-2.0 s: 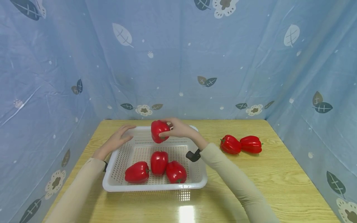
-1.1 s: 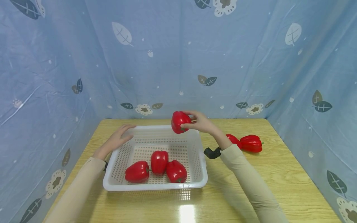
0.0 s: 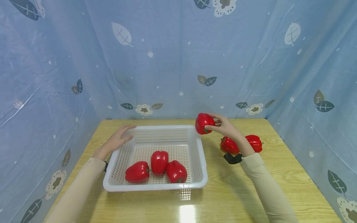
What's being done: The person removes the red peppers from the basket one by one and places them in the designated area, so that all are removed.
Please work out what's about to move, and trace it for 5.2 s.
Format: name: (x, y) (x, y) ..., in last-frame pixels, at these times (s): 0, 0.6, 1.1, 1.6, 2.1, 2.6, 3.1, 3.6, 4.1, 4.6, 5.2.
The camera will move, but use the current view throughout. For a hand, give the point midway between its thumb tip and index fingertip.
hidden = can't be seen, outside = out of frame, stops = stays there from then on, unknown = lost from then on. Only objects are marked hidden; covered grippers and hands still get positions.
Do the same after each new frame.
red bell pepper: (205, 123) (212, 131) (212, 138) (211, 143) stops
right hand: (207, 121) (214, 129) (213, 136) (213, 141) (212, 144) (213, 144) (212, 141) (208, 135) (199, 135) (190, 143) (180, 156)

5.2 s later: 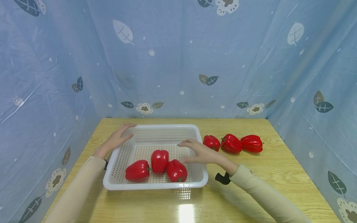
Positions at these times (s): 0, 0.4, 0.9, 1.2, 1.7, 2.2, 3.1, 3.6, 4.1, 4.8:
red bell pepper: (177, 171) (177, 171) (177, 171) (177, 171) (177, 171) (178, 171) (183, 160) (189, 152) (196, 147) (209, 143)
right hand: (180, 155) (177, 162) (174, 168) (173, 170) (172, 172) (174, 171) (181, 160) (188, 152) (196, 149) (211, 144)

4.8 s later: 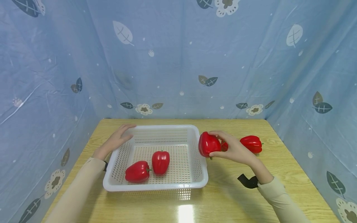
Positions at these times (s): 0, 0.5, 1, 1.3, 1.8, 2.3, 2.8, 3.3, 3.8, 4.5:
red bell pepper: (209, 144) (221, 145) (229, 153) (235, 158) (245, 161) (256, 162) (261, 163) stops
right hand: (211, 145) (223, 146) (231, 154) (237, 158) (247, 161) (257, 161) (262, 163) (262, 162) (263, 160) (257, 153)

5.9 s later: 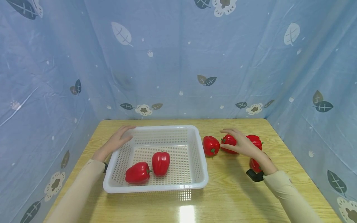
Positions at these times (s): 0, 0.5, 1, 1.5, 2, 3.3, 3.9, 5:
right hand: (222, 140) (212, 137) (200, 134) (188, 135) (177, 139) (160, 155) (159, 162) (161, 157)

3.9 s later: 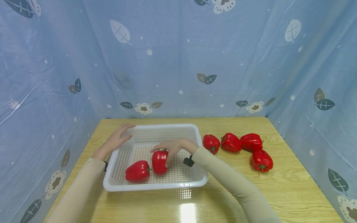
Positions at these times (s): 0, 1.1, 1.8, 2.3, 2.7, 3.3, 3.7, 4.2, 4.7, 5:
red bell pepper: (161, 162) (162, 156) (170, 145) (178, 139) (185, 136) (196, 132) (204, 132) (214, 136) (224, 141) (227, 146)
right hand: (158, 160) (161, 156) (169, 144) (179, 137) (187, 134) (199, 130) (208, 131) (219, 135) (227, 140) (230, 146)

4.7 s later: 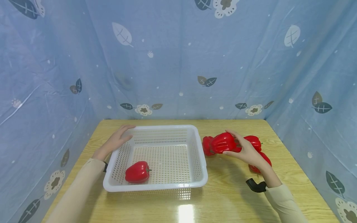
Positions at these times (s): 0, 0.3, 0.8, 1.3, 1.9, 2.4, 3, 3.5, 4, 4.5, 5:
red bell pepper: (224, 143) (227, 148) (229, 154) (231, 159) (234, 161) (237, 163) stops
right hand: (226, 142) (230, 147) (233, 154) (235, 159) (236, 161) (240, 161) (236, 156) (227, 147) (215, 142) (201, 139) (187, 140)

